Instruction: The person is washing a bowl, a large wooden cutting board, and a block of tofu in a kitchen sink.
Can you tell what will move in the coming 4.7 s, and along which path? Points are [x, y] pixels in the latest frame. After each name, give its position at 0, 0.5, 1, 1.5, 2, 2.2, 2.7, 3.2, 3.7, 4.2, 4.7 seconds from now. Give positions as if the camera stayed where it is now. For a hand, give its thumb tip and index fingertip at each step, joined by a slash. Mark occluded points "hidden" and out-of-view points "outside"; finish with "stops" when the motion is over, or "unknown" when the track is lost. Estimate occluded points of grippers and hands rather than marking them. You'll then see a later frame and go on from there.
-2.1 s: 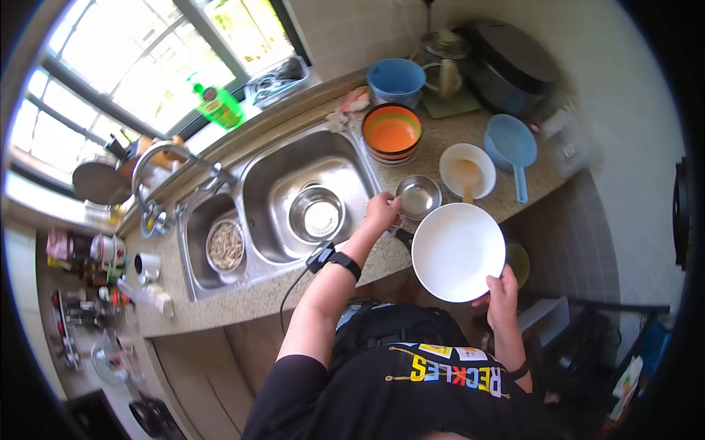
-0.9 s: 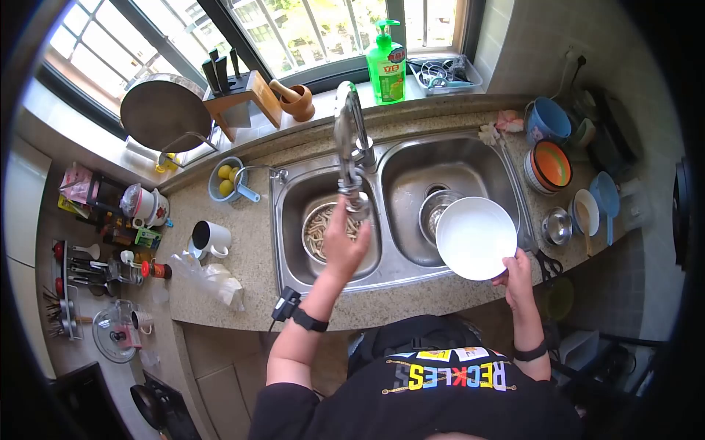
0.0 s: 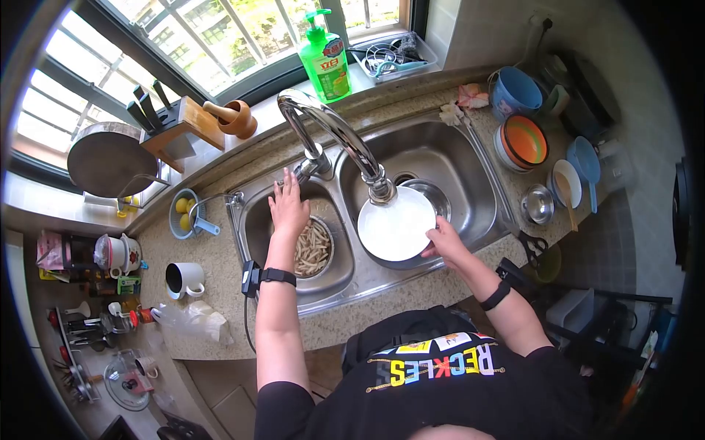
large white bowl: [397, 224] [395, 201] [398, 210] [408, 213] [422, 208] [425, 213] [401, 219] [412, 205] [413, 222] [437, 218] [424, 228]
chrome swivel faucet: [325, 119] [333, 128] [333, 128] [333, 128] [333, 128] [333, 128] [333, 128] [333, 128] [325, 131] [324, 85] [324, 85]
left hand: [305, 201]/[291, 173] [352, 216]/[340, 204] [375, 224]/[377, 215] [383, 224]/[387, 214] [396, 201]/[398, 198] [395, 201]/[400, 198] [363, 220]/[365, 214] [298, 186]/[281, 186] [294, 160]/[280, 157] [373, 239]/[364, 223] [365, 289]/[362, 279]
right hand: [428, 230]/[424, 220] [420, 217]/[420, 202] [423, 224]/[425, 208] [431, 229]/[431, 215] [435, 234]/[433, 222] [433, 241]/[427, 234] [428, 233]/[427, 217] [435, 222]/[435, 207] [437, 238]/[429, 234] [437, 248]/[428, 249] [425, 256]/[416, 260]

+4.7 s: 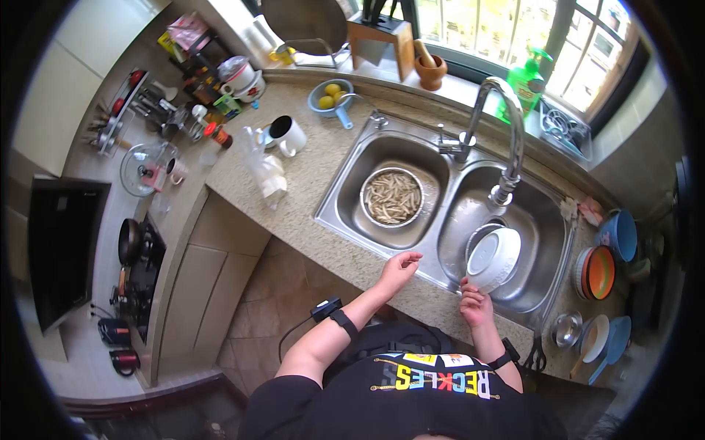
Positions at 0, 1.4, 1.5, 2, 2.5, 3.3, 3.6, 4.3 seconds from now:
large white bowl: [493, 258] [312, 180] stops
small yellow-rimmed bowl: hidden [250, 133] [250, 133] [272, 137] [229, 161] [317, 220] [243, 255] [174, 289]
left hand: [416, 261]/[420, 253] [244, 154]/[246, 148] [245, 148]/[246, 142] [265, 141]/[268, 142] [223, 162]/[227, 160] [201, 256]/[200, 253] [191, 274]/[181, 271] [182, 289]/[175, 280]
right hand: [474, 280]/[468, 276] [333, 190]/[335, 182] [333, 187]/[336, 180] [330, 180]/[341, 177] [213, 176]/[218, 163] [321, 227]/[317, 227] [248, 263]/[252, 264] [173, 282]/[180, 285]

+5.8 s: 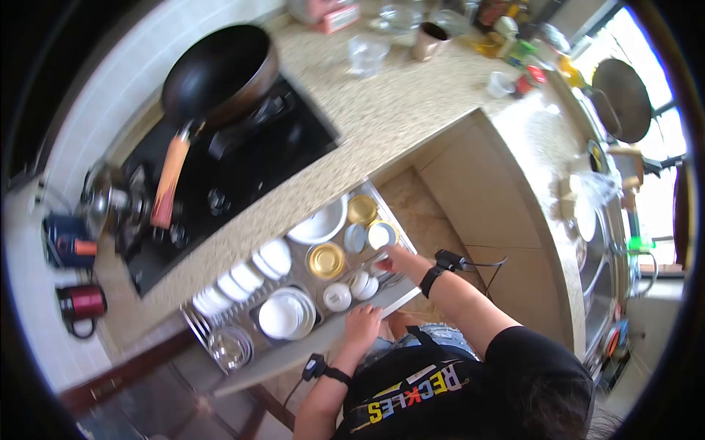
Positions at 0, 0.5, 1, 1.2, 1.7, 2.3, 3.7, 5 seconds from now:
pull-out dish drawer: [314, 335] [322, 312] [354, 234] [354, 234] [354, 234] hidden hidden hidden
red-lidded sauce jar: [529, 80] [529, 80] [529, 80] [529, 80] [530, 82] [548, 15] [519, 12] hidden
left hand: [379, 318]/[379, 310] [365, 300]/[362, 291] [403, 193]/[400, 186] [459, 150]/[457, 143] [474, 104]/[471, 99] [480, 76]/[479, 73] [482, 71]/[483, 69] [591, 251]/[594, 249]
right hand: [378, 245]/[380, 250] [461, 184]/[458, 184] [552, 82]/[546, 84] [543, 48]/[541, 48] [534, 73]/[532, 59] [555, 17]/[553, 3] [523, 3]/[525, 7] [629, 292]/[626, 287]

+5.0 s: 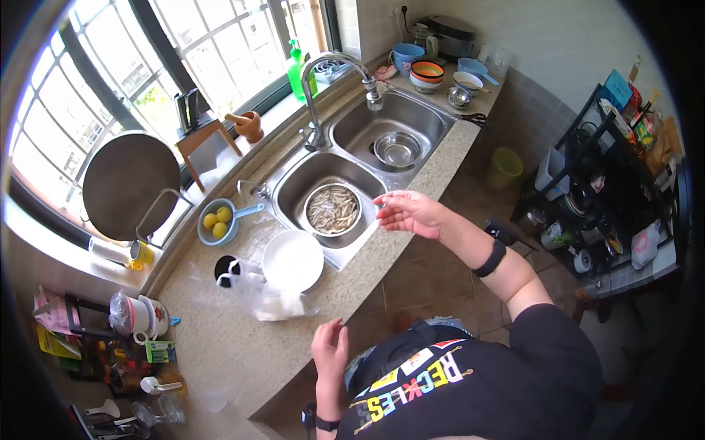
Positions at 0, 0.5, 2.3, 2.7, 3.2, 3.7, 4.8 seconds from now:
crumpled used wipe: [381, 87] [381, 87] [381, 87] [381, 87] [381, 87] [377, 86] [381, 137]
left hand: [342, 327]/[339, 318] [323, 180]/[321, 175] [375, 119]/[377, 117] [374, 118]/[378, 120] [372, 130]/[377, 129] [375, 137]/[378, 140] [383, 130]/[377, 124]
right hand: [387, 195]/[378, 200] [403, 140]/[401, 142] [368, 123]/[368, 133] [372, 123]/[369, 121] [370, 121]/[371, 126] [377, 86]/[377, 78] [375, 128]/[368, 130]

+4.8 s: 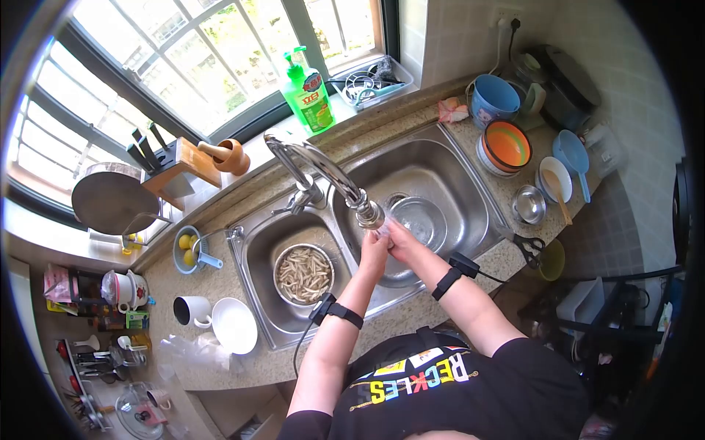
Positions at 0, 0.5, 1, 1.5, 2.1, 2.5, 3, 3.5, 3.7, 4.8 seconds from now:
crumpled used wipe: [384, 230] [379, 228] [395, 244] [417, 263] [376, 295] [356, 307] [435, 314] [612, 274] [602, 262] hidden
left hand: [385, 232]/[383, 217] [306, 213]/[287, 207] [298, 198]/[278, 195] [373, 262]/[359, 243] [383, 282]/[387, 277] [367, 288]/[368, 282] [389, 285]/[392, 277] [461, 267]/[456, 257] [506, 258]/[501, 246] [625, 253]/[625, 250]
right hand: [382, 216]/[373, 212] [385, 202]/[373, 202] [393, 228]/[389, 229] [422, 229]/[419, 245] [391, 277]/[384, 276] [372, 298]/[375, 280] [429, 294]/[429, 282] [601, 275]/[607, 268] [594, 270]/[605, 263] unknown

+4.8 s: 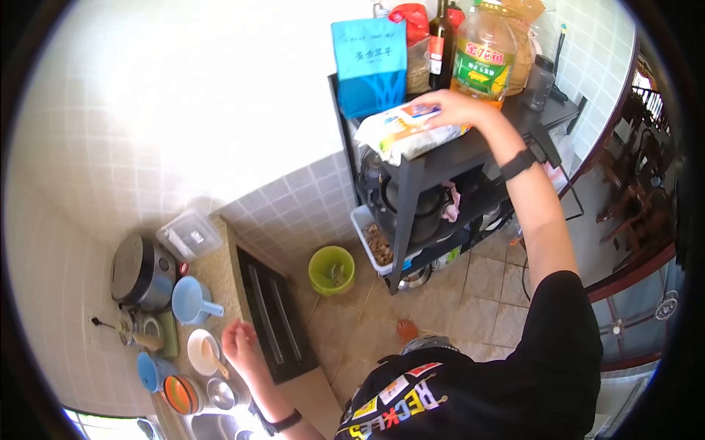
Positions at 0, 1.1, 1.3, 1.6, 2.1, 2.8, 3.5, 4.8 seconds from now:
pack of wet wipes: [410, 129] [427, 128] [427, 131] [425, 134] [423, 140] [430, 136] [421, 133] [421, 130]
fresh white wipe: hidden hidden hidden hidden [414, 116] [424, 92] [464, 82] [471, 154]
left hand: [242, 330]/[241, 323] [418, 104]/[404, 66] [429, 112]/[429, 95] [407, 117]/[405, 111] [407, 127]/[405, 121] [411, 129]/[407, 124] [412, 117]/[409, 112] [409, 129]/[419, 119]
right hand: [434, 124]/[416, 102] [413, 79]/[418, 79] [416, 81]/[418, 78] [429, 90]/[427, 85] [422, 111]/[423, 109] [424, 68]/[422, 71] [461, 42]/[450, 51] [440, 132]/[432, 130]

